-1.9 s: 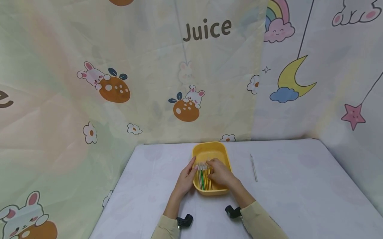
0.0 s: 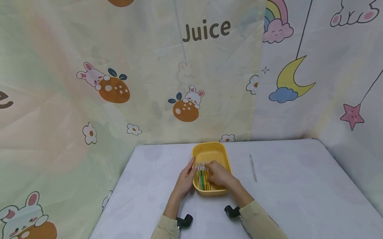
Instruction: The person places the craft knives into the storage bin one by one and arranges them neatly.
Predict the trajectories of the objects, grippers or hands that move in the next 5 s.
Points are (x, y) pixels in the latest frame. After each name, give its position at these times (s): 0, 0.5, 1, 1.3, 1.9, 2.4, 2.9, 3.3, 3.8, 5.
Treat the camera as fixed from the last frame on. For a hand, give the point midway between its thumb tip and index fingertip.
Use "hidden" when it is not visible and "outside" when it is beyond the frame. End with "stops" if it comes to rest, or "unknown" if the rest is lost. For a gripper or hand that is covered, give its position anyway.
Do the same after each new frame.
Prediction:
right hand: (206, 174) (206, 173) (206, 174) (206, 173) (206, 170) (205, 164) (207, 161) (212, 156) (220, 152) (233, 150)

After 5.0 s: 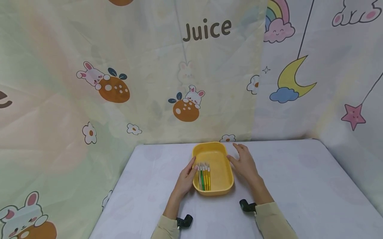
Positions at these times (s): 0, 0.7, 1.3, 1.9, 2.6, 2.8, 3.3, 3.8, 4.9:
right hand: (233, 150) (238, 150) (241, 150) (245, 150) (248, 153) (249, 154) stops

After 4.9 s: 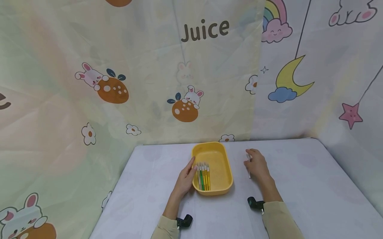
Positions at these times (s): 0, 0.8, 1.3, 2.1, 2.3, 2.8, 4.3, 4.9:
pale pink metallic craft knife: (249, 165) (246, 163) (243, 161) (235, 155) (233, 155) (233, 153) (219, 160) (216, 162)
right hand: (248, 157) (248, 153) (244, 151) (236, 149) (234, 148) (233, 144) (217, 153) (215, 155)

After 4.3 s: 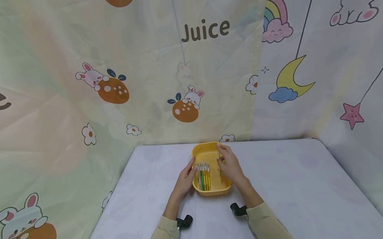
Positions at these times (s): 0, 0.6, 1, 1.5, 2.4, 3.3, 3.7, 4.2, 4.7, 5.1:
pale pink metallic craft knife: (219, 160) (217, 162) (213, 164) (214, 166) (213, 169) (213, 172) (213, 173) (213, 175) stops
right hand: (218, 153) (215, 156) (212, 157) (212, 159) (211, 163) (211, 166) (211, 167) (210, 169) stops

